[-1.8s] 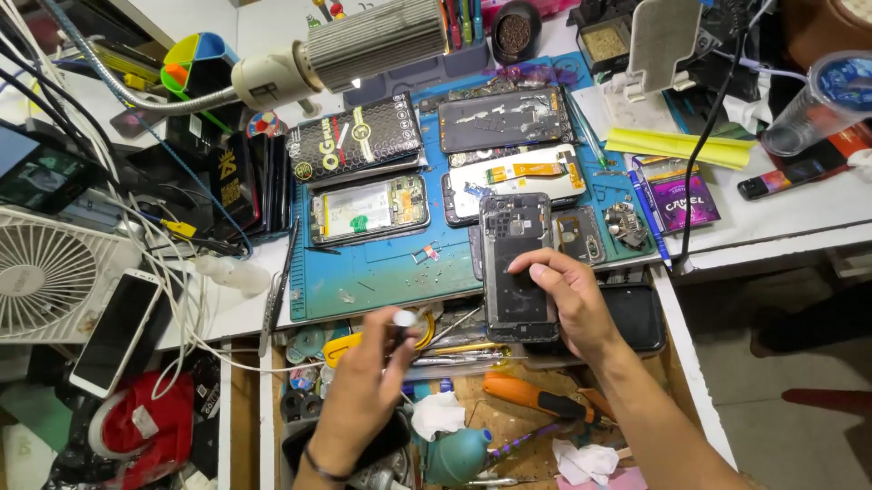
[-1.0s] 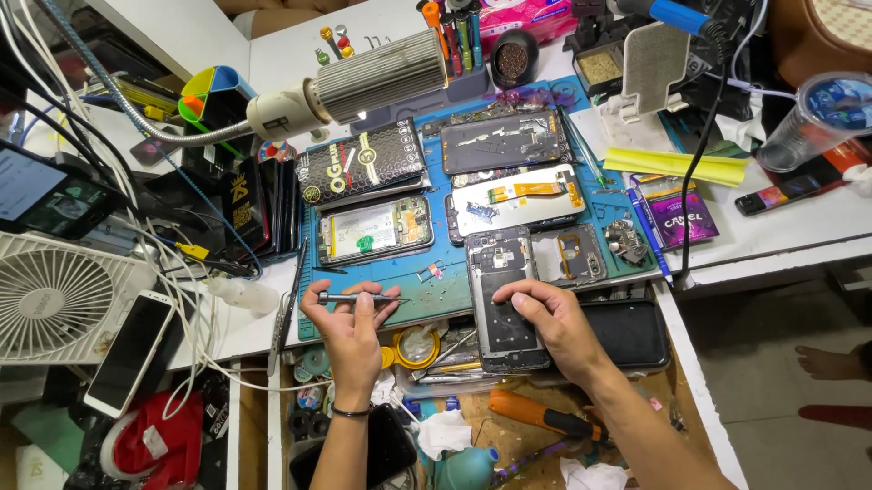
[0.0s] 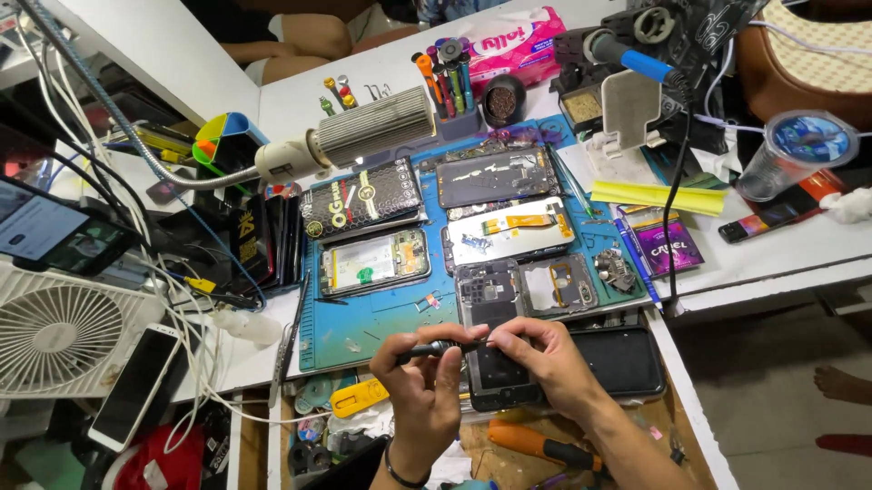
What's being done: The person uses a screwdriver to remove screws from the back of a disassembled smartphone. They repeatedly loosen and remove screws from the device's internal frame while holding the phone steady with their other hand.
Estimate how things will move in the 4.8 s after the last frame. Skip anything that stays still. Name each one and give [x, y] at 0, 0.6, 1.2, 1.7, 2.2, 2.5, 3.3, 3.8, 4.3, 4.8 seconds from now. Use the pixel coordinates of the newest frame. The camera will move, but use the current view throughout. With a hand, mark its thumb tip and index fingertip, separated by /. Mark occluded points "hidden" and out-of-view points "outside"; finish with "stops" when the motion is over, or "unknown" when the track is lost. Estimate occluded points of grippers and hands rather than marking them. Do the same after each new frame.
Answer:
precision screwdriver: [435, 348] [440, 356] [439, 355] [389, 342] [476, 324] [475, 323] [490, 296] [489, 306] [491, 291] [501, 294]
black smartphone with exposed inner frame: [496, 333] [495, 338] [495, 339] [493, 336] [486, 342] [486, 344] [487, 361] [481, 367] [491, 353] [494, 349]
left hand: [456, 354]/[422, 336] [458, 360]/[419, 348] [462, 362]/[425, 347] [411, 341]/[357, 333] [487, 332]/[469, 312] [487, 331]/[470, 313] [521, 300]/[495, 269] [490, 317]/[502, 295] [513, 292]/[495, 267] [495, 305]/[509, 274]
right hand: [497, 337]/[491, 347] [506, 331]/[504, 358] [501, 340]/[500, 360] [509, 336]/[493, 294] [491, 345]/[493, 294] [488, 348]/[494, 294] [479, 350]/[484, 301] [473, 354]/[471, 323] [483, 341]/[493, 291] [490, 338]/[498, 294]

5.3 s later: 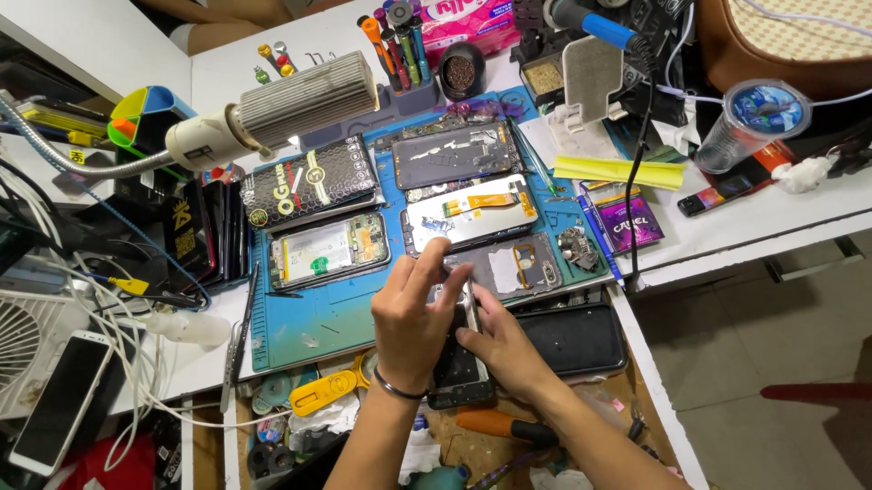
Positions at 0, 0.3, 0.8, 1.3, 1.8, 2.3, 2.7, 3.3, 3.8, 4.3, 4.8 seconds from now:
precision screwdriver: [446, 269] [451, 274] [451, 277] [300, 328] [313, 325] [384, 324] [394, 360] [421, 360] [359, 341] [379, 325] [383, 323]
left hand: [468, 270]/[447, 244] [487, 284]/[453, 243] [468, 275]/[455, 246] [304, 331]/[262, 308] [316, 328]/[278, 306] [385, 325]/[352, 293] [399, 373]/[355, 355] [422, 377]/[386, 362] [373, 349]/[343, 329] [388, 336]/[362, 321] [392, 335]/[364, 317]
right hand: [455, 329]/[465, 278] [457, 330]/[457, 275] [470, 330]/[468, 281] [458, 328]/[467, 277] [464, 332]/[441, 302] [458, 329]/[447, 340] [466, 320]/[467, 340] [464, 323]/[465, 341] [466, 326]/[490, 249] [462, 332]/[471, 268] [459, 335]/[468, 270]

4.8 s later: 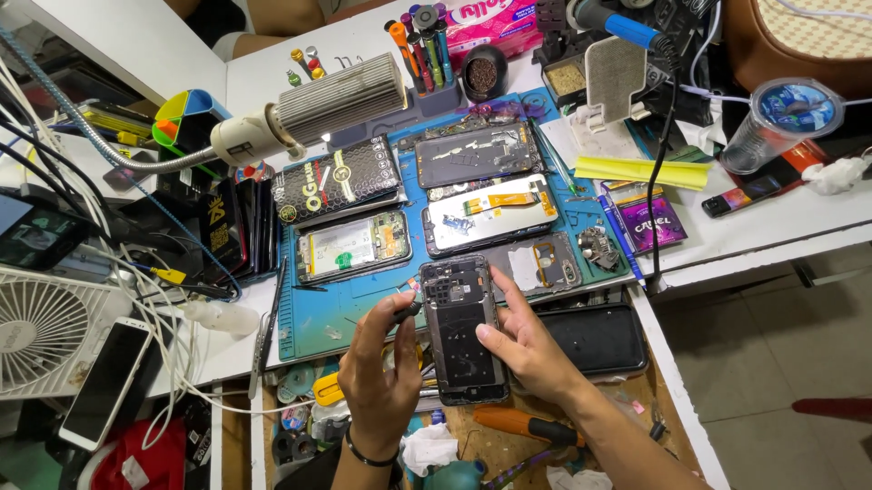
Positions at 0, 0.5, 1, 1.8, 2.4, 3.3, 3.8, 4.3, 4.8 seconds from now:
precision screwdriver: [406, 312] [404, 287] [426, 280] [411, 271] [414, 269] [416, 280] [303, 289] [351, 314] [324, 306]
left hand: [414, 325]/[389, 305] [426, 292]/[405, 269] [431, 294]/[436, 263] [423, 283]/[408, 249] [426, 279]/[412, 247] [443, 279]/[406, 247] [314, 287]/[253, 262] [352, 311]/[331, 294] [323, 301]/[293, 287]
right hand: [478, 328]/[488, 266] [479, 331]/[490, 275] [477, 323]/[489, 273] [481, 326]/[491, 274] [481, 327]/[490, 275] [483, 325]/[493, 274] [493, 319]/[501, 248] [492, 323]/[477, 319] [486, 325]/[473, 321]

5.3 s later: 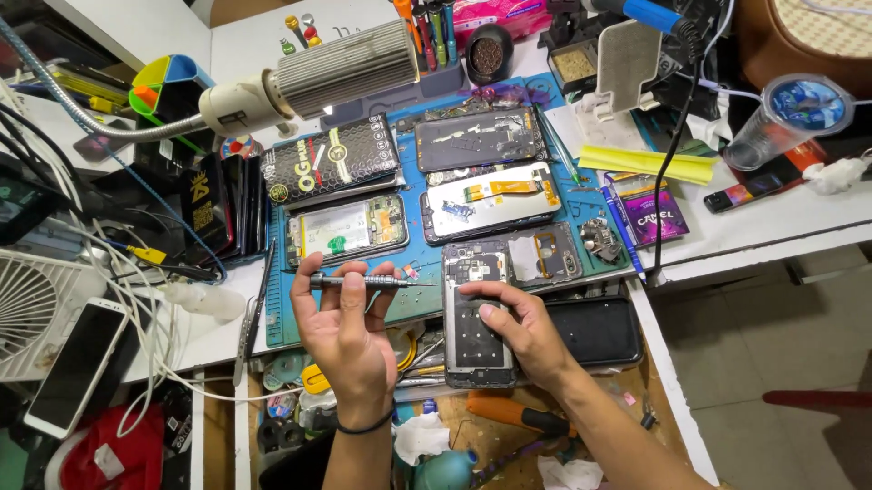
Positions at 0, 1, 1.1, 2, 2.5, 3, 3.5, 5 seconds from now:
precision screwdriver: [365, 280] [412, 290] [414, 291] [310, 306] [300, 313] [451, 340] [457, 335] [391, 340]
left hand: [350, 277]/[319, 259] [399, 284]/[374, 258] [406, 284]/[381, 260] [312, 309]/[271, 297] [311, 302]/[235, 294] [454, 361]/[408, 364] [461, 357]/[424, 362] [402, 350]/[344, 358]
right hand: [482, 310]/[462, 295] [489, 302]/[468, 311] [483, 305]/[472, 313] [485, 299]/[485, 320] [484, 300]/[485, 319] [490, 298]/[491, 319] [493, 296]/[491, 317] [492, 313]/[526, 236]

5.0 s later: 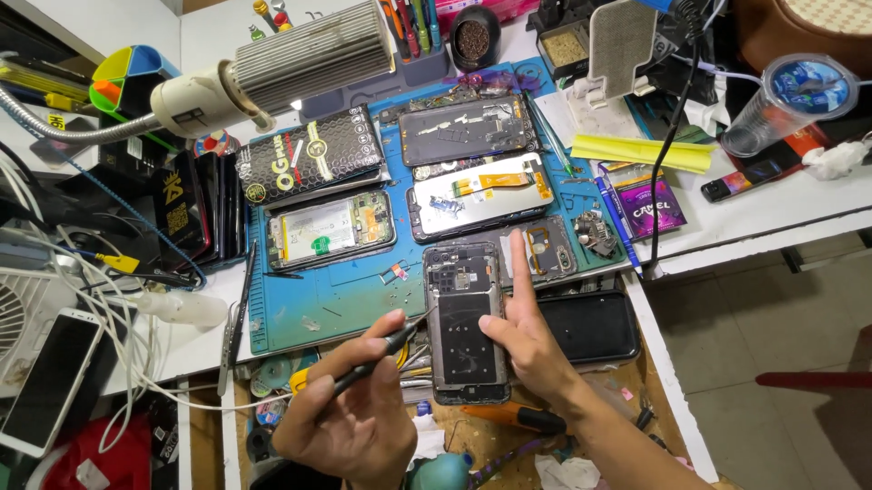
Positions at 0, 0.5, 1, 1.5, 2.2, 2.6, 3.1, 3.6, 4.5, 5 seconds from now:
precision screwdriver: [372, 358] [425, 312] [430, 304] [456, 273] [466, 261] [458, 257] [459, 252] [468, 271] [298, 309] [343, 311]
black smartphone with exposed inner frame: [466, 321] [452, 337] [455, 343] [450, 350] [453, 340] [456, 342] [455, 340] [458, 342] [491, 303] [490, 303]
left hand: [386, 366]/[320, 383] [437, 325]/[411, 316] [440, 314]/[421, 304] [452, 285]/[477, 243] [472, 265]/[497, 228] [463, 267]/[478, 224] [491, 252]/[473, 211] [502, 283]/[501, 229] [302, 317]/[254, 288] [346, 316]/[314, 286]
right hand: [483, 316]/[517, 233] [461, 334]/[464, 263] [453, 342]/[455, 266] [459, 336]/[467, 274] [462, 329]/[468, 267] [466, 329]/[467, 263] [459, 327]/[461, 264] [465, 330]/[466, 272] [504, 298]/[544, 216] [505, 301]/[483, 287]

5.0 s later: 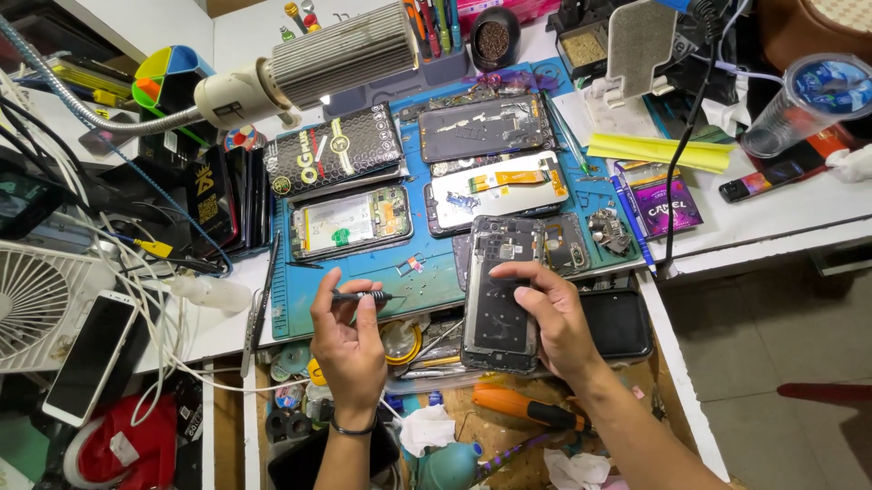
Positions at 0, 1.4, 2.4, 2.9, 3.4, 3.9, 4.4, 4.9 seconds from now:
precision screwdriver: [362, 297] [430, 322] [364, 302] [400, 283] [410, 279] [434, 240] [436, 242] [428, 241]
black smartphone with exposed inner frame: [504, 294] [484, 309] [475, 314] stops
left hand: [365, 302]/[336, 271] [436, 334]/[395, 304] [371, 312]/[324, 293] [405, 295]/[381, 274] [420, 290]/[402, 256] [468, 246]/[440, 208] [476, 260]/[446, 205] [447, 254]/[447, 210]
right hand: [519, 293]/[497, 278] [491, 297]/[484, 323] [487, 308]/[513, 226] [482, 311]/[501, 234] [478, 312]/[499, 237] [486, 308]/[489, 251] [495, 307]/[498, 256] [488, 307]/[491, 254]

